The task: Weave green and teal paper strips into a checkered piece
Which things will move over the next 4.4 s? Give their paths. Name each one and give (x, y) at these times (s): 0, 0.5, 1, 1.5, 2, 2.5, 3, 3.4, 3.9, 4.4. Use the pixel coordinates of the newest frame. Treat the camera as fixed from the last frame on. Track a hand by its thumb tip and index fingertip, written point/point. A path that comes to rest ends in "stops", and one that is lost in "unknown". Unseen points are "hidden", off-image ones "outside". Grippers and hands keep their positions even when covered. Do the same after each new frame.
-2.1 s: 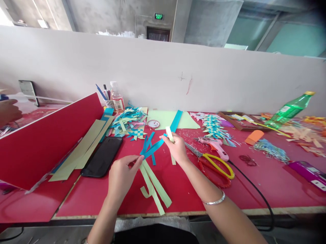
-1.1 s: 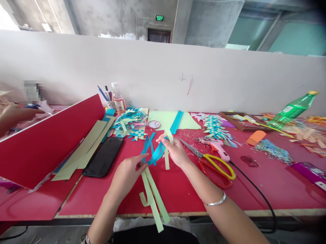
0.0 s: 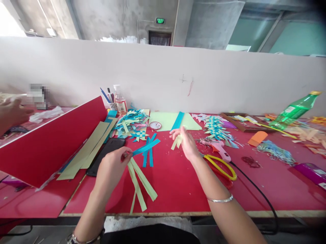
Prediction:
green and teal woven paper piece: (135, 163) (137, 161) (138, 161) (141, 163) (146, 160) (145, 159) (148, 158) (151, 150) (154, 147) (153, 147)
folded light green paper strip: (177, 140) (178, 148) (174, 140) (177, 137) (171, 136) (175, 135) (165, 139) (165, 139) (170, 144) (170, 145)
left hand: (132, 155)/(132, 156) (133, 153)/(135, 153) (135, 152)/(135, 154) (137, 153)/(138, 154) (143, 150)/(144, 151) (141, 150)/(141, 150) (144, 149)/(144, 151) (147, 142)/(147, 142) (152, 139)/(153, 138) (150, 140)/(150, 137)
right hand: (182, 127)/(175, 140) (172, 135)/(174, 142) (177, 130)/(169, 138) (173, 134)/(175, 142) (173, 135)/(172, 139) (178, 132)/(176, 138) (166, 140)/(167, 144) (165, 140)/(175, 130) (170, 135)/(172, 129) unknown

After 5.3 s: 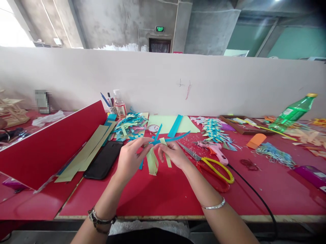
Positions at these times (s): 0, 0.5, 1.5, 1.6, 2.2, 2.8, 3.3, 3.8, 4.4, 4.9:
green and teal woven paper piece: (152, 148) (154, 150) (149, 144) (149, 144) (148, 145) (151, 147) (150, 152) (141, 172) (141, 183) (147, 184)
folded light green paper strip: (166, 148) (164, 149) (159, 146) (158, 147) (152, 145) (155, 151) (155, 159) (146, 178) (151, 177) (155, 177)
left hand: (151, 145)/(152, 142) (152, 146)/(153, 142) (145, 140)/(146, 136) (144, 140)/(145, 136) (142, 140)/(144, 137) (145, 143)/(145, 139) (144, 151)/(144, 149) (132, 177)/(134, 171) (136, 189)/(138, 186) (136, 188)/(137, 188)
right hand: (160, 144)/(156, 153) (159, 147)/(159, 156) (156, 137)/(152, 144) (154, 139)/(152, 147) (152, 142)/(152, 147) (152, 140)/(150, 143) (147, 147)/(148, 152) (136, 168)/(140, 173) (137, 178)/(139, 179) (169, 169)/(170, 172)

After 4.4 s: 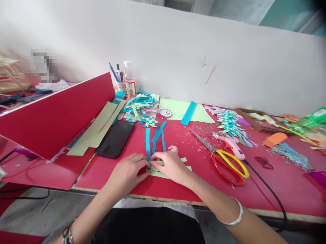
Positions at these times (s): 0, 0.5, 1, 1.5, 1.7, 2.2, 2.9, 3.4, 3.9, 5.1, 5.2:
green and teal woven paper piece: (153, 166) (161, 168) stops
long folded teal paper strip: (162, 139) (162, 139) (162, 139) (162, 139) (162, 139) (175, 126) (176, 131) stops
right hand: (150, 161)/(151, 162) (185, 156)/(184, 160) unknown

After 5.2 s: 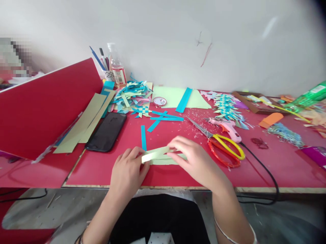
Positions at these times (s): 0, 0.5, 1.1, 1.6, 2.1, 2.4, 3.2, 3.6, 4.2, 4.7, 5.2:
long folded teal paper strip: (170, 119) (170, 119) (170, 119) (170, 119) (170, 119) (170, 119) (170, 119) (164, 117) (175, 117) (171, 162) (156, 173)
left hand: (146, 160)/(145, 160) (147, 158)/(144, 161) (148, 161)/(143, 168) (147, 157)/(147, 159) (148, 156)/(146, 161) (151, 154)/(147, 159) (145, 154)/(146, 157) (144, 153)/(146, 156) (143, 152)/(144, 158) (145, 149)/(143, 157) (149, 151)/(142, 159)
right hand: (169, 153)/(166, 152) (175, 160)/(171, 157) (169, 156)/(161, 155) (160, 153)/(148, 147) (171, 143)/(165, 145) (158, 145)/(157, 150) (161, 141)/(159, 146) (168, 121)/(164, 114) (185, 123)/(182, 123) (168, 159)/(161, 157) (158, 169)/(149, 171)

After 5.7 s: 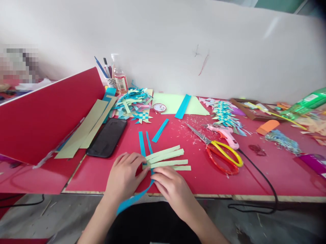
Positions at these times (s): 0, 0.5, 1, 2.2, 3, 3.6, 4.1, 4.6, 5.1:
long folded teal paper strip: (152, 178) (153, 182) (153, 182) (153, 183) (148, 151) stops
left hand: (146, 165)/(146, 163) (148, 167)/(148, 158) (146, 166)/(147, 161) (147, 157)/(144, 164) (144, 158)/(143, 166) (146, 162)/(147, 162) (147, 168)/(148, 164) stops
right hand: (158, 180)/(149, 182) (161, 177)/(153, 179) (171, 162)/(164, 156) (167, 158)/(157, 150) (153, 167)/(151, 166) (156, 166)/(152, 159) (159, 169)/(154, 166) (156, 167)/(151, 161) (154, 169)/(151, 164)

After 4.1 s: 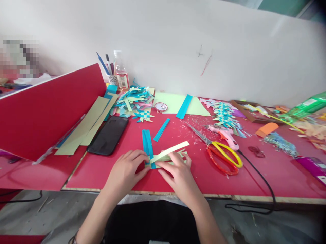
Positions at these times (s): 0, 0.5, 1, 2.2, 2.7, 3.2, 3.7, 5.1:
right hand: (160, 168)/(155, 164) (157, 166)/(152, 160) (155, 168)/(152, 163) (169, 165)/(166, 165) unknown

